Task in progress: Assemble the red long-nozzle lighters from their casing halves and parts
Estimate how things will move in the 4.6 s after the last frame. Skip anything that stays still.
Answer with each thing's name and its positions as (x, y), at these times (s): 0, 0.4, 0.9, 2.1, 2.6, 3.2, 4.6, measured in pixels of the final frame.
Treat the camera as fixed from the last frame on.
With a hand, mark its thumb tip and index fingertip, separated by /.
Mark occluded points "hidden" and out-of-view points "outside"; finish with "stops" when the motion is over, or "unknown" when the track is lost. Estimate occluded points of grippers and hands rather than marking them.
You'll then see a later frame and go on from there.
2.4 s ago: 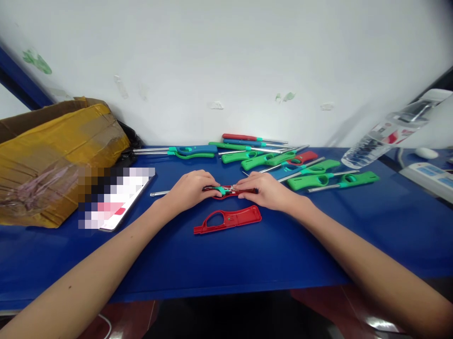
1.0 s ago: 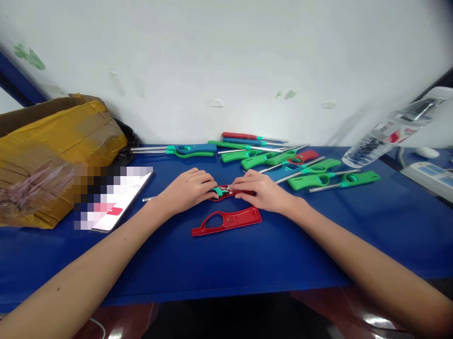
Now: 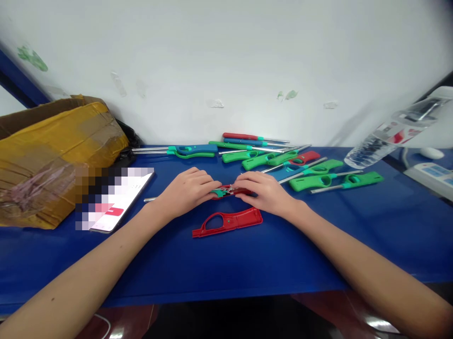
left hand: (219, 195)/(221, 187) (220, 195)/(221, 188) (222, 194)/(221, 186) (200, 193)/(205, 188) (203, 191)/(207, 183) (216, 193)/(217, 191) (215, 192)/(220, 193)
right hand: (238, 193)/(231, 189) (239, 195)/(232, 186) (238, 197)/(238, 196) (239, 195)/(232, 190) (239, 193)/(229, 183) (228, 195)/(223, 193) (225, 182)/(223, 184)

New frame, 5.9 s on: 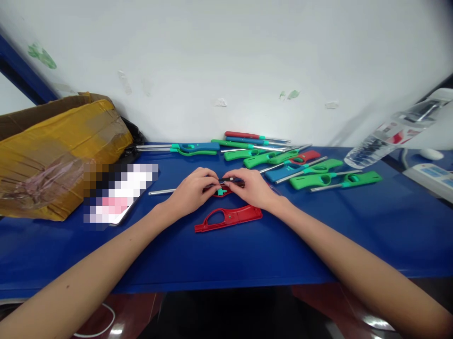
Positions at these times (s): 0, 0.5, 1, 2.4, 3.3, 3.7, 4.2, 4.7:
right hand: (227, 183)/(222, 180) (226, 184)/(222, 181) (227, 183)/(221, 179) (233, 184)/(223, 186) (235, 184)/(232, 185) stops

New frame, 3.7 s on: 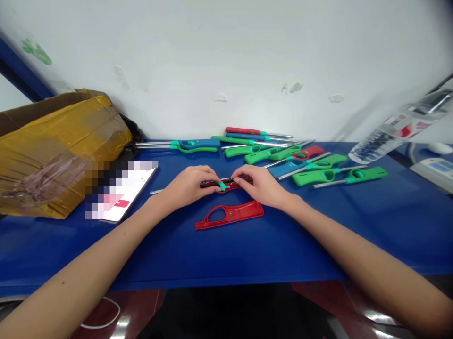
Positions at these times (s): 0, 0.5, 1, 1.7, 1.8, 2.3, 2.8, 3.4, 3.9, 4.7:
left hand: (220, 190)/(223, 186) (219, 188)/(220, 184) (220, 186)/(219, 183) (218, 186)/(217, 184) (218, 186)/(222, 180) (216, 191)/(221, 189) (211, 185)/(215, 187) (213, 180)/(219, 178) stops

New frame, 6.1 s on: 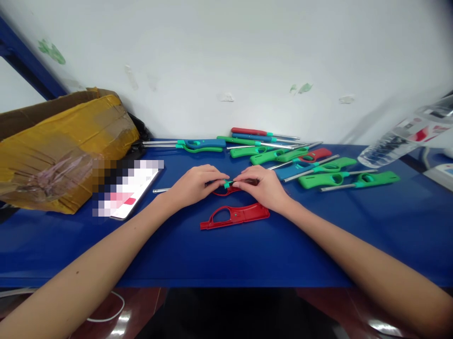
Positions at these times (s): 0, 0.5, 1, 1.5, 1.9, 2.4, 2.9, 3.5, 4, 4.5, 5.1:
left hand: (224, 183)/(229, 181) (225, 187)/(232, 183) (223, 186)/(232, 184) (225, 187)/(232, 185) (226, 189)/(229, 179) (225, 188)/(231, 184) (225, 188)/(230, 182) (227, 190)/(230, 183) (223, 188)/(229, 175) (220, 185)/(223, 183) (218, 184)/(221, 185)
right hand: (234, 184)/(233, 184) (234, 184)/(232, 183) (234, 183)/(229, 185) (234, 184)/(232, 186) (235, 185)/(232, 184) (235, 186)/(235, 189) (237, 185)/(232, 173) (236, 188)/(229, 186) stops

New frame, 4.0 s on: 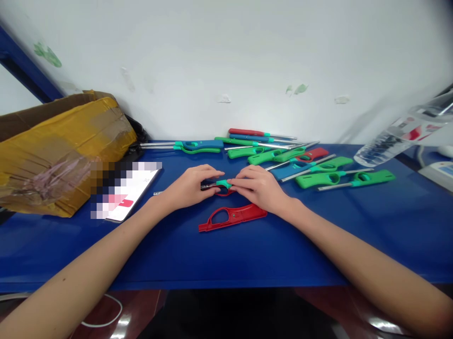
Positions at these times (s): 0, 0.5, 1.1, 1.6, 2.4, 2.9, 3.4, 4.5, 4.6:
left hand: (221, 189)/(227, 176) (217, 186)/(221, 184) (216, 185)/(219, 186) (214, 186)/(219, 185) (228, 190)/(229, 185) (227, 188)/(231, 185) (225, 188)/(228, 183) (224, 186)/(226, 179) (223, 186)/(226, 179)
right hand: (233, 187)/(226, 186) (233, 189)/(226, 186) (233, 187)/(227, 185) (234, 188)/(228, 186) (234, 187)/(226, 179) (233, 191)/(229, 182) (233, 190)/(237, 185) stops

